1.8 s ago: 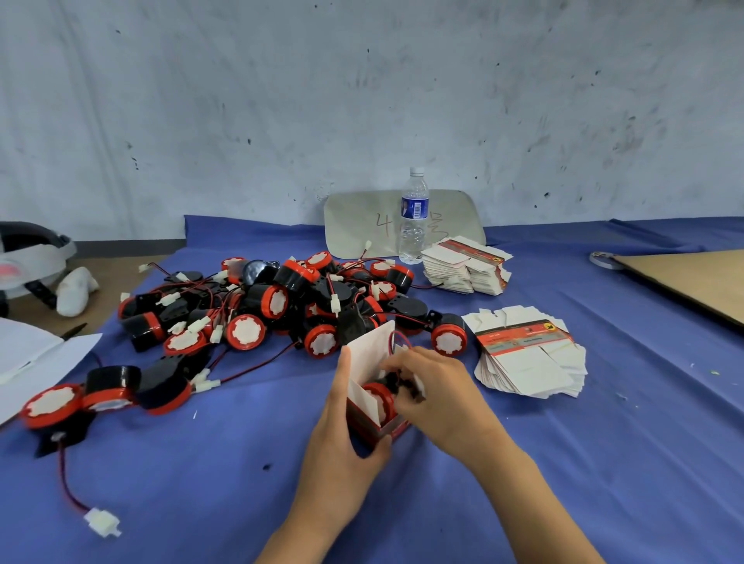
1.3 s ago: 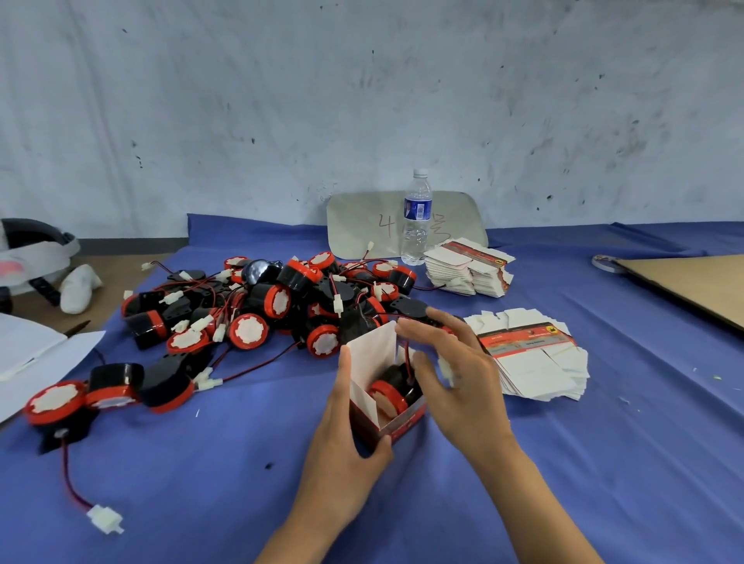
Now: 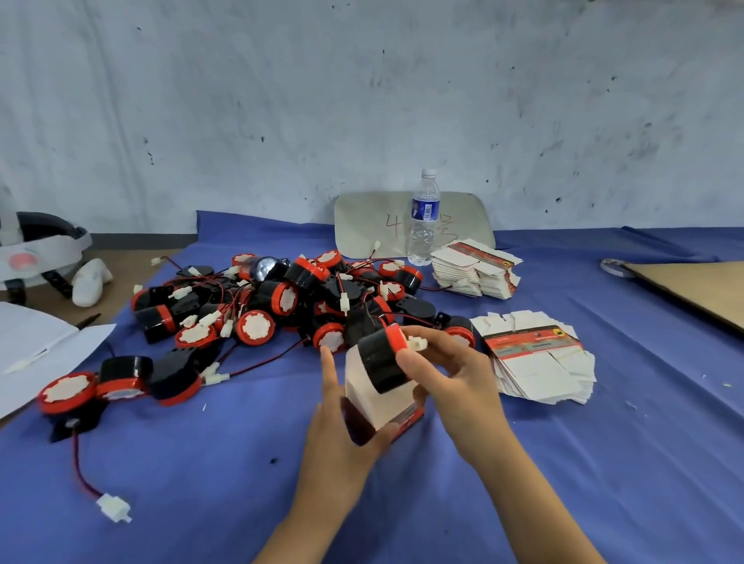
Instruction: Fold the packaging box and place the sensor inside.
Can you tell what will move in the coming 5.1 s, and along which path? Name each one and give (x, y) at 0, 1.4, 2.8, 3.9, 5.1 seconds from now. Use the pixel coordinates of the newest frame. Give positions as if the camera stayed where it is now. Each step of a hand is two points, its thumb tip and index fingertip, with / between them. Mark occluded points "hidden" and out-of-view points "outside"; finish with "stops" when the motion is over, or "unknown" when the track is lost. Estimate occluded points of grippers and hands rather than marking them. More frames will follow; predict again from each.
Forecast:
red and white packaging box: (379, 407) (381, 393) (383, 384) (371, 390) (377, 419)
round red and black wired sensor: (385, 357) (374, 389) (377, 399) (358, 402) (358, 406)
left hand: (420, 418)/(320, 335) (367, 421)/(348, 351) (367, 422)/(375, 357) (386, 426)/(390, 411) (376, 412)/(352, 340)
right hand: (388, 355)/(393, 331) (407, 361)/(390, 361) (366, 381)/(410, 404) (366, 379)/(399, 379) (385, 379)/(370, 338)

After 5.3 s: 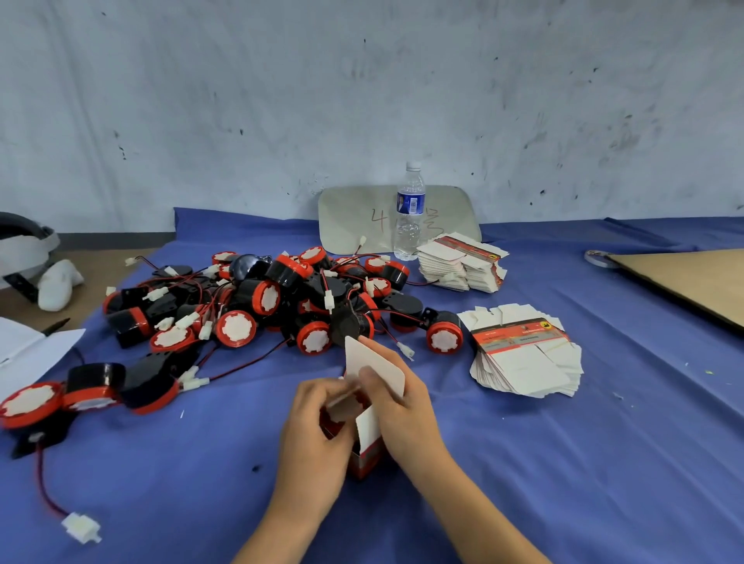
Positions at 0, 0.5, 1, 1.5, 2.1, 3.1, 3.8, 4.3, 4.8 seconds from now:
red and white packaging box: (363, 421) (364, 423) (366, 450) (361, 428) (350, 431) (345, 407) (380, 435) (385, 438) (428, 423)
left hand: (346, 421)/(362, 385) (355, 412)/(373, 415) (365, 422)/(373, 402) (372, 417)/(334, 357) (378, 457)/(302, 344) (340, 443)/(328, 363) (357, 457)/(364, 444) (383, 429)/(369, 392) (409, 403)/(406, 390)
right hand: (361, 369)/(353, 341) (366, 381)/(344, 340) (341, 385)/(322, 363) (360, 392)/(339, 364) (343, 411)/(320, 390) (340, 451)/(326, 380) (397, 464)/(381, 436) (389, 355)/(407, 393) (430, 392)/(432, 401)

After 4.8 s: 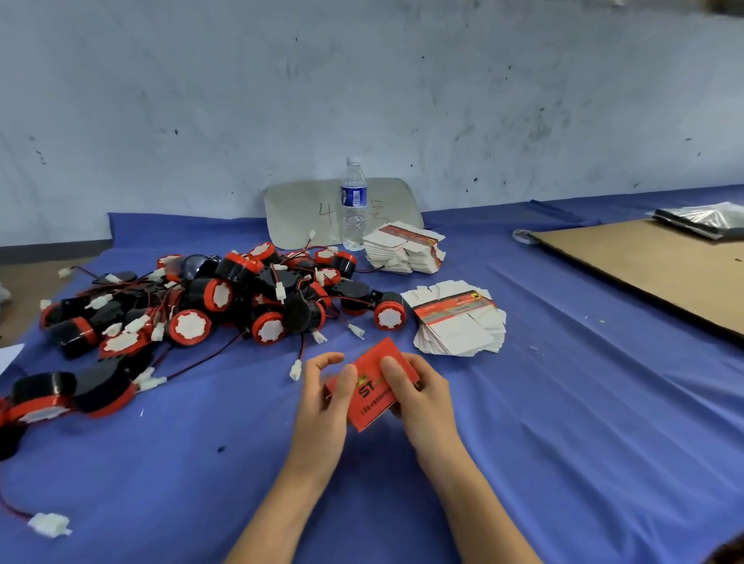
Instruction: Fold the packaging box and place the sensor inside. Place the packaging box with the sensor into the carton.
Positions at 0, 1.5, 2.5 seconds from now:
red and white packaging box: (456, 313) (456, 313) (440, 281)
left hand: (353, 368)/(353, 360) (343, 379)/(386, 374) (358, 383)/(386, 382)
right hand: (371, 358)/(376, 367) (674, 416)/outside (442, 290)/(453, 272)

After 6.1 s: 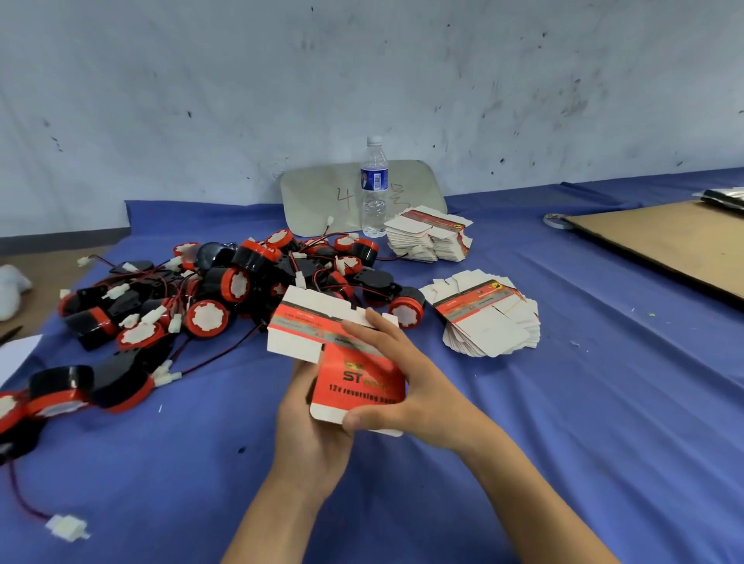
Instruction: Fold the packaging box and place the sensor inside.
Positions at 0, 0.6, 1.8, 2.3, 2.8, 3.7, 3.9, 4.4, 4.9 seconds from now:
red and white packaging box: (343, 355) (321, 332) (313, 356) (316, 359) (365, 371) (380, 349) (380, 351) (381, 356) (354, 356)
right hand: (336, 413)/(344, 314) (369, 355)/(361, 353) (364, 369)/(336, 350) (371, 357)/(347, 339) (380, 345)/(375, 328) (407, 317)/(383, 279) (394, 335)/(386, 279) (394, 333)/(421, 284) (374, 352)/(376, 286)

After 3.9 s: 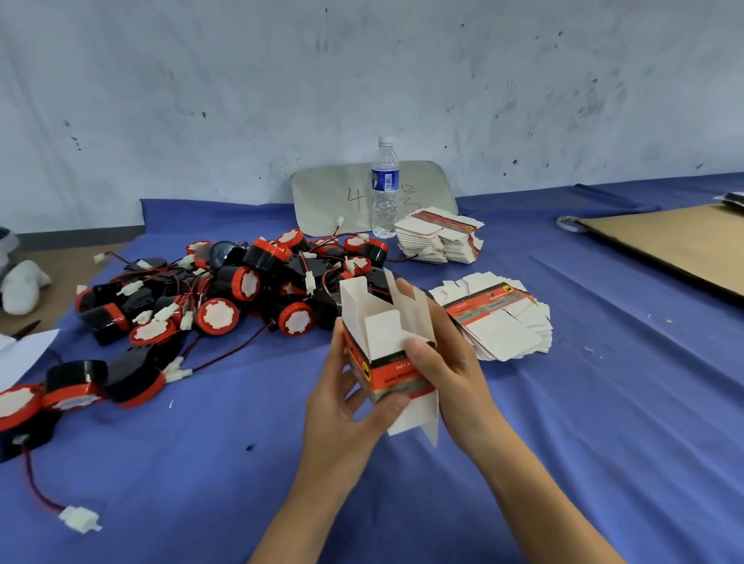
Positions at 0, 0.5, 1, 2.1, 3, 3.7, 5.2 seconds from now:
red and white packaging box: (389, 352) (390, 358) (363, 357) (392, 379) (392, 379) (398, 376) (355, 388)
left hand: (406, 399)/(351, 318) (370, 375)/(394, 381) (412, 393)/(367, 336) (431, 408)/(373, 317) (429, 411)/(396, 365) (425, 411)/(367, 332) (363, 369)/(333, 337)
right hand: (404, 337)/(397, 280) (403, 335)/(431, 286) (383, 353)/(385, 287) (389, 349)/(373, 361) (415, 341)/(383, 321) (421, 330)/(388, 318) (412, 335)/(421, 324)

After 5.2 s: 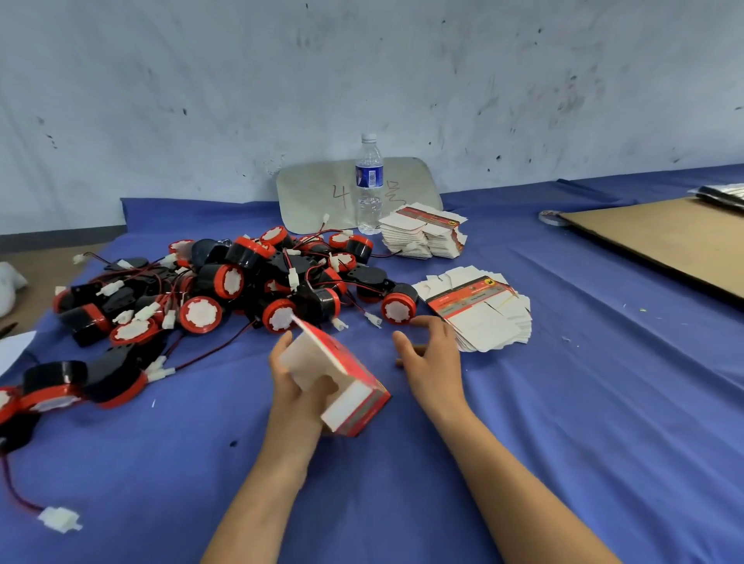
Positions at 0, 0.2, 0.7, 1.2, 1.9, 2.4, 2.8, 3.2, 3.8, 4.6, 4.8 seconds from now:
red and white packaging box: (337, 381) (356, 385) (349, 361) (351, 364) (335, 324) (335, 385) (336, 365) (336, 349) (344, 352) (341, 351) (343, 345)
round red and black wired sensor: (399, 305) (399, 305) (414, 302) (446, 308) hidden (242, 376) (325, 361) (313, 381) (289, 374) (296, 373) (296, 370)
left hand: (345, 362)/(315, 331) (308, 362)/(308, 393) (316, 375)/(320, 390) (346, 367)/(295, 324) (383, 381)/(337, 334) (373, 369)/(247, 309) (375, 388)/(291, 318) (356, 384)/(357, 326) (343, 378)/(349, 365) (341, 379)/(346, 356) (344, 377)/(346, 354)
right hand: (394, 329)/(404, 317) (386, 318)/(426, 278) (396, 311)/(414, 283) (453, 290)/(484, 295) (359, 313)/(364, 284) (328, 343)/(347, 305) (329, 361)/(345, 340) (350, 360)/(340, 354) (368, 319)/(377, 305) (373, 347)/(366, 338) (370, 358)/(368, 355)

